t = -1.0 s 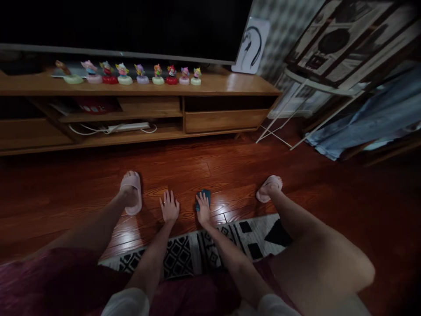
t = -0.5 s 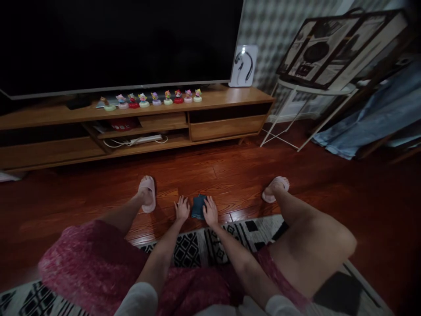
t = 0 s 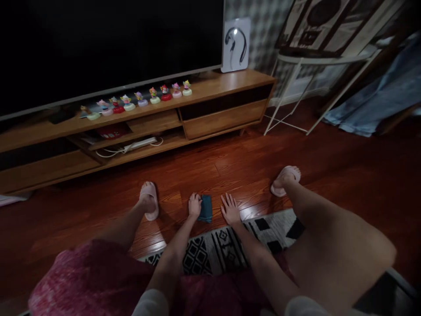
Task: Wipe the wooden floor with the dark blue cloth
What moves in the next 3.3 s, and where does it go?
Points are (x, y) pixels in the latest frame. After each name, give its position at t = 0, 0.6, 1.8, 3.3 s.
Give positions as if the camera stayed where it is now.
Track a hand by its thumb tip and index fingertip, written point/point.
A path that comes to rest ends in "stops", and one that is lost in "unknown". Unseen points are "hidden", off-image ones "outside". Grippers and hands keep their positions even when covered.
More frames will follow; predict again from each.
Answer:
dark blue cloth: (205, 208) (208, 203) hidden (176, 193)
left hand: (200, 201)/(202, 199) (212, 211)/(211, 199) unknown

